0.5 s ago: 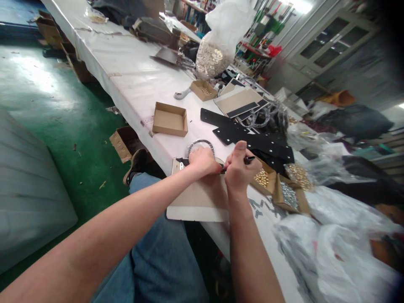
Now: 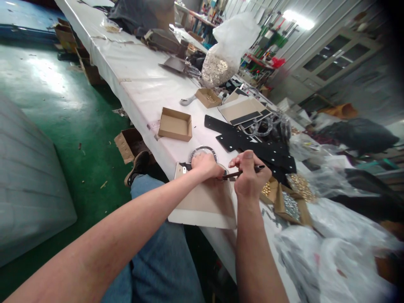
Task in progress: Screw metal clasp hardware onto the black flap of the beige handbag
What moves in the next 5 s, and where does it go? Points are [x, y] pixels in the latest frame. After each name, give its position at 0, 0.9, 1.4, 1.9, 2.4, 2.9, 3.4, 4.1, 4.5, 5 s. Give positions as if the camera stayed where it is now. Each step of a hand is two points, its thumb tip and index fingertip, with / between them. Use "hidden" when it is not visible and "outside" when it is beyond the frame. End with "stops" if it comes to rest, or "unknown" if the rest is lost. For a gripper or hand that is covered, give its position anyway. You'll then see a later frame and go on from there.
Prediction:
long black metal hand tool: [243, 173] [247, 185] [236, 174] [230, 168] [248, 183] [240, 180] [232, 163] [229, 162] [227, 161] [238, 171]
left hand: [222, 178]/[212, 167] [217, 176]/[212, 163] [218, 176]/[212, 161] [218, 177]/[214, 167] [218, 178]/[214, 169] [219, 178]/[214, 169] [217, 175]/[214, 170] [216, 172]/[212, 168] stops
right hand: [249, 149]/[239, 167] [268, 165]/[251, 188] unknown

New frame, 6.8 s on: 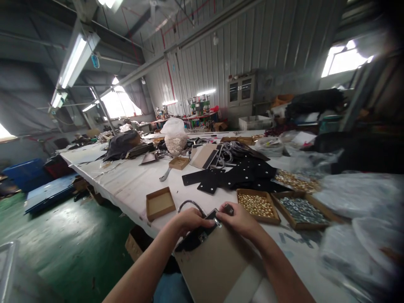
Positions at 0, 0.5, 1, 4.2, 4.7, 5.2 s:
beige handbag panel with black flap and handle: [221, 261] [230, 269] [223, 272] hidden [218, 285] [217, 286]
long black metal hand tool: [228, 210] [231, 210] [220, 216] [191, 222] [193, 223] [196, 222]
left hand: [217, 225]/[205, 226] [222, 227]/[219, 229] [213, 229]/[212, 225] unknown
right hand: [217, 213]/[220, 215] [221, 217]/[223, 214] [229, 198]/[237, 217] [203, 194]/[215, 214] [208, 196]/[217, 216] [212, 194]/[220, 213]

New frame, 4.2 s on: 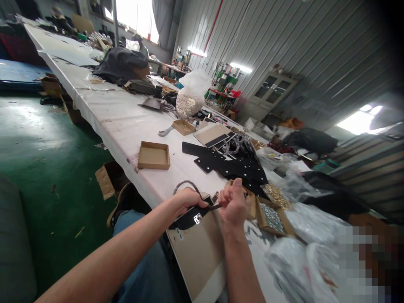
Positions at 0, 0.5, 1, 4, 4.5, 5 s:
beige handbag panel with black flap and handle: hidden [200, 251] [199, 250] outside outside outside
long black metal hand tool: [224, 204] [228, 206] [227, 205] outside stops
right hand: [240, 178]/[235, 201] [247, 183]/[238, 203] [248, 182]/[239, 201] [319, 267]/[271, 273] outside/[275, 246] outside/[302, 254]

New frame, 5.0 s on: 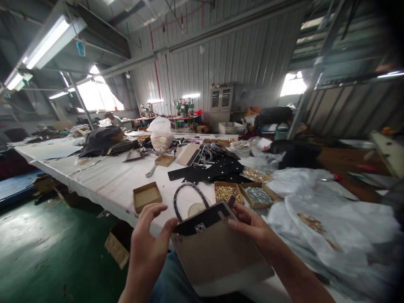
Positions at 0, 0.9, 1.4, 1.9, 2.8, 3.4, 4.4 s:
beige handbag panel with black flap and handle: [218, 248] [191, 262] [182, 268] [182, 275] [182, 280] [192, 281] [208, 230]
left hand: [174, 218]/[168, 209] [166, 263]/[163, 255] unknown
right hand: [229, 221]/[220, 205] [214, 242]/[214, 228] [234, 269]/[221, 264] [223, 270]/[218, 266] [203, 247]/[196, 247] [207, 243]/[206, 239] [217, 204]/[224, 197]

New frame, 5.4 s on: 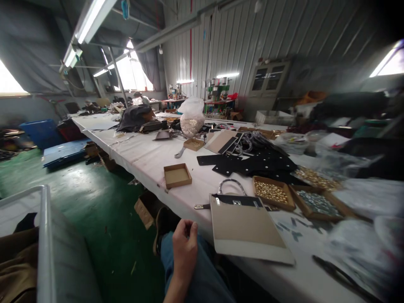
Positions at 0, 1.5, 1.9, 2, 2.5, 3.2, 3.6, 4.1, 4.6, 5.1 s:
beige tape strip: hidden hidden hidden hidden [215, 263] [231, 286] outside outside outside outside
left hand: [196, 223]/[196, 230] [201, 231]/[201, 236] [201, 231]/[200, 236] [197, 231]/[197, 235] [216, 266]/[213, 254] [221, 260]/[222, 262] [211, 251]/[207, 250] outside outside/[235, 282] outside

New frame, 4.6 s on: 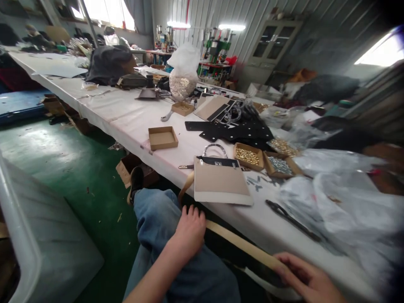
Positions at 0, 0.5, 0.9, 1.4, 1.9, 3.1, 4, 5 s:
beige tape strip: [240, 242] [250, 249] [263, 256] [268, 253] [263, 232] [211, 196] [221, 172] [216, 160]
left hand: [206, 240]/[207, 216] [238, 230]/[230, 237] [251, 249]/[247, 245] [261, 258]/[248, 260] [264, 242]/[268, 250] [209, 203]/[218, 214] [216, 180]/[212, 192] [210, 162]/[211, 167]

